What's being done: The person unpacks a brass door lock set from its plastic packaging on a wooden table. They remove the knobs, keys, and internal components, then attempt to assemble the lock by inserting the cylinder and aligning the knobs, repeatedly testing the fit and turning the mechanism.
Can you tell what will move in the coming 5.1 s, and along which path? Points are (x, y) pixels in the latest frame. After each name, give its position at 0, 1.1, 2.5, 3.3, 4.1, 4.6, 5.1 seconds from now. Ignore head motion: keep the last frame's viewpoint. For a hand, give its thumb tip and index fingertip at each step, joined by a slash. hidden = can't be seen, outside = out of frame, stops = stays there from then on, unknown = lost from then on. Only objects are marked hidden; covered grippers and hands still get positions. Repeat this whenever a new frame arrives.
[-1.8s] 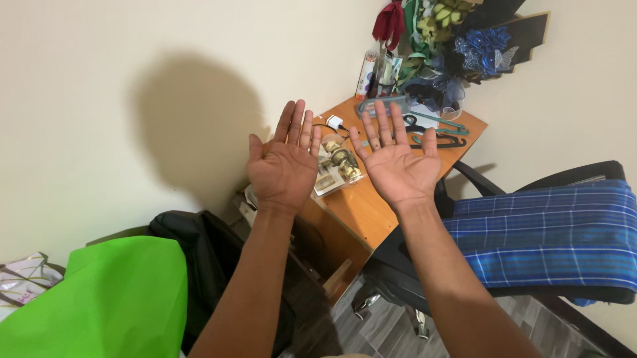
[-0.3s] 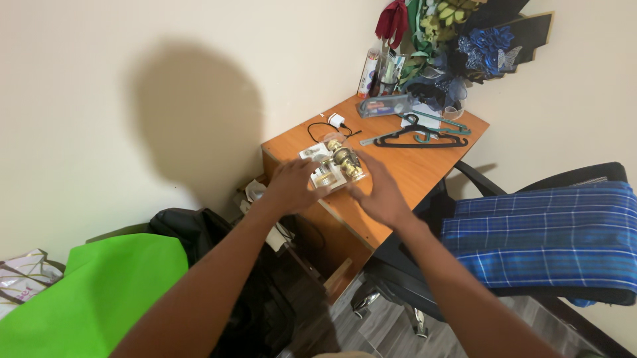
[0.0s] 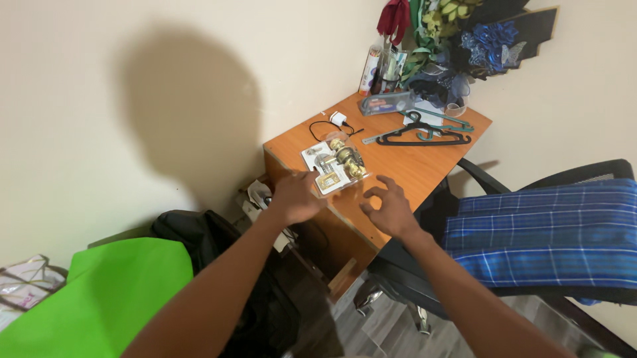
clear plastic lock packaging: (333, 165) (360, 153) (341, 153) (341, 158) (342, 150) (338, 156) (340, 157)
brass door knob set: (345, 157) (376, 155) (361, 147) (360, 159) (360, 153) (359, 158) (359, 160)
left hand: (325, 200)/(316, 172) (374, 187)/(342, 160) (355, 177)/(331, 161) (343, 179)/(331, 171) (350, 178)/(333, 163) (347, 185)/(335, 164) (346, 192)/(332, 169)
right hand: (362, 207)/(366, 195) (369, 168)/(369, 154) (350, 182)/(345, 175) (342, 183)/(338, 181) (369, 184)/(368, 187) (368, 192)/(363, 193) (363, 190)/(364, 184)

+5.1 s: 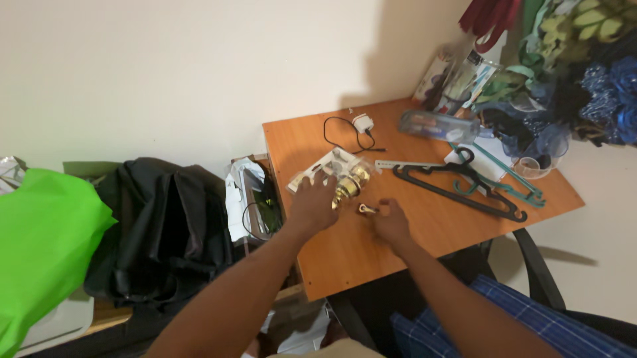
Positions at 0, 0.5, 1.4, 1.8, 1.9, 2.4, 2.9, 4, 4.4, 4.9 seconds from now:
clear plastic lock packaging: (328, 173) (341, 168) (342, 177) (350, 170) (349, 168) (351, 172) (341, 170) (347, 157) (356, 167) (343, 158)
brass door knob set: (349, 186) (350, 185) (389, 197) (410, 204) (410, 197) (401, 182) stops
brass latch bolt cylinder: hidden hidden hidden hidden hidden hidden (333, 173) (373, 159) (391, 182) (384, 205)
left hand: (336, 211)/(332, 178) (334, 192)/(323, 178) (329, 189)/(323, 171) (330, 180)/(324, 165) (328, 173)/(321, 162) (335, 189)/(322, 170) (316, 146)/(311, 143) (318, 136)/(317, 129) (334, 144)/(334, 135) (315, 155)/(312, 141)
right hand: (369, 214)/(377, 206) (334, 198)/(337, 196) (401, 216)/(399, 198) (413, 223)/(422, 203) (409, 215)/(421, 195) (336, 203)/(328, 194) (331, 173)/(342, 173) (359, 181)/(362, 170) (390, 179)/(396, 177) (393, 189)/(405, 188)

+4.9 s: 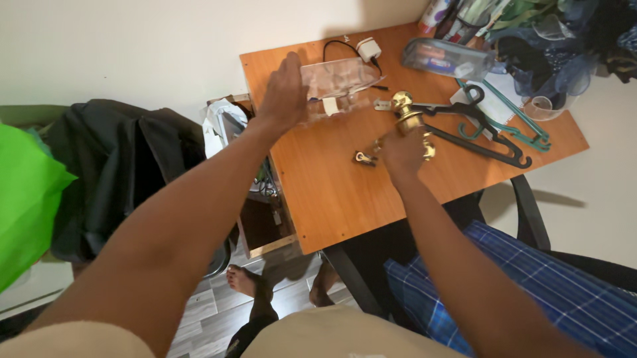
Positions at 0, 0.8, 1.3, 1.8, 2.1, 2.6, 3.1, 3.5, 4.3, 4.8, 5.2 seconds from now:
clear plastic lock packaging: (336, 89) (336, 93) (331, 84) (326, 81) (324, 87) (326, 89) (329, 90) (351, 96) (346, 108) (357, 106) (341, 107)
brass latch bolt cylinder: (380, 145) (395, 150) stops
silver strike plate: hidden hidden hidden hidden hidden hidden (334, 91) (389, 134) (383, 132) stops
left hand: (302, 86)/(299, 66) (305, 57)/(299, 46) (302, 54)/(299, 63) (294, 85)/(286, 83) (278, 86)/(284, 86) (285, 86)/(288, 88) (301, 56)/(299, 58) (332, 76)/(333, 44) (341, 136)/(348, 119) (356, 160)/(367, 122) (354, 138)/(357, 118)
right hand: (392, 127)/(404, 126) (308, 115)/(307, 99) (301, 95)/(299, 101) (303, 105)/(312, 105) (302, 118)/(305, 109) (297, 124)/(301, 111) (331, 112)/(349, 84) (404, 119)/(417, 116) (350, 135)/(346, 111) (385, 101)/(382, 99) (372, 100)/(383, 73)

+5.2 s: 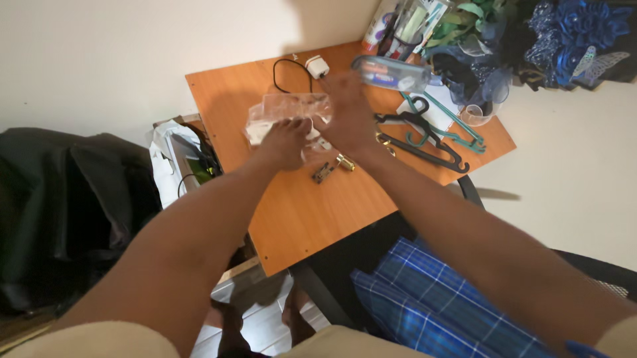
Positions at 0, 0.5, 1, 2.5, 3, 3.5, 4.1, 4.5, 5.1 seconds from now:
clear plastic lock packaging: (289, 121) (281, 123) (289, 109) (258, 99) stops
brass door knob set: (383, 142) (383, 142) hidden (346, 136) (298, 158) (307, 156) (277, 180) (264, 187) (277, 173)
bunch of silver keys: (301, 123) (288, 116) (268, 107) (306, 185) stops
left hand: (305, 150)/(306, 130) (305, 154)/(300, 143) (275, 109)/(267, 110) (320, 107)/(320, 103) (278, 136)/(278, 140) (317, 184)/(338, 169) (278, 158)/(286, 155) (266, 169)/(277, 168) (292, 173)/(277, 148)
right hand: (317, 115)/(325, 88) (318, 94)/(321, 94) (311, 81)/(314, 79) (371, 125)/(354, 139) (329, 157)/(328, 144) (330, 123)/(309, 134) (336, 151)/(333, 141) (345, 160)/(351, 151) (343, 162)/(340, 143)

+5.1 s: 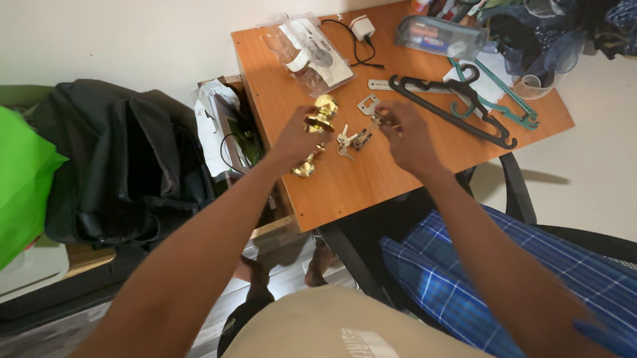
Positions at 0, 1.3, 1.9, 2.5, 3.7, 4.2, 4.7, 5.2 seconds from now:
brass door knob set: (316, 134) (327, 121) (320, 120) (333, 106) (368, 61) (389, 50) (375, 27) (343, 32)
left hand: (330, 136)/(316, 112) (333, 137)/(324, 112) (315, 132)/(299, 112) (318, 116)/(312, 85) (325, 72)/(348, 94) (378, 97)/(353, 111) (348, 78)/(355, 93) (328, 84)/(327, 81)
right hand: (381, 129)/(381, 109) (362, 149)/(368, 140) (369, 138)/(379, 135) (366, 94)/(355, 102) (380, 56)/(370, 38) (420, 23)/(379, 39) (452, 23)/(395, 36) (455, 44)/(401, 62)

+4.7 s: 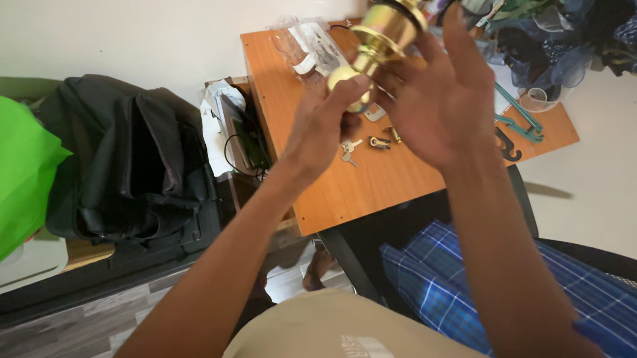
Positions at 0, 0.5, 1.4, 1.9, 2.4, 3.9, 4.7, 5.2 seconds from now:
brass door knob set: (385, 32) (353, 36) (366, 46) (368, 48) (373, 37) (364, 49) (365, 70) (383, 42)
left hand: (357, 79)/(363, 95) (337, 85)/(334, 83) (347, 85)/(342, 86) (351, 84)/(341, 84) (351, 77)/(339, 88) (343, 59)/(322, 36) (329, 76)/(318, 68) (350, 32)/(339, 2)
right hand: (460, 29)/(404, 41) (461, 50)/(408, 67) (424, 70)/(381, 76) (425, 73)/(406, 73) (441, 50)/(400, 57) (432, 27)/(396, 37) (418, 29)/(408, 33) (428, 36)/(401, 28)

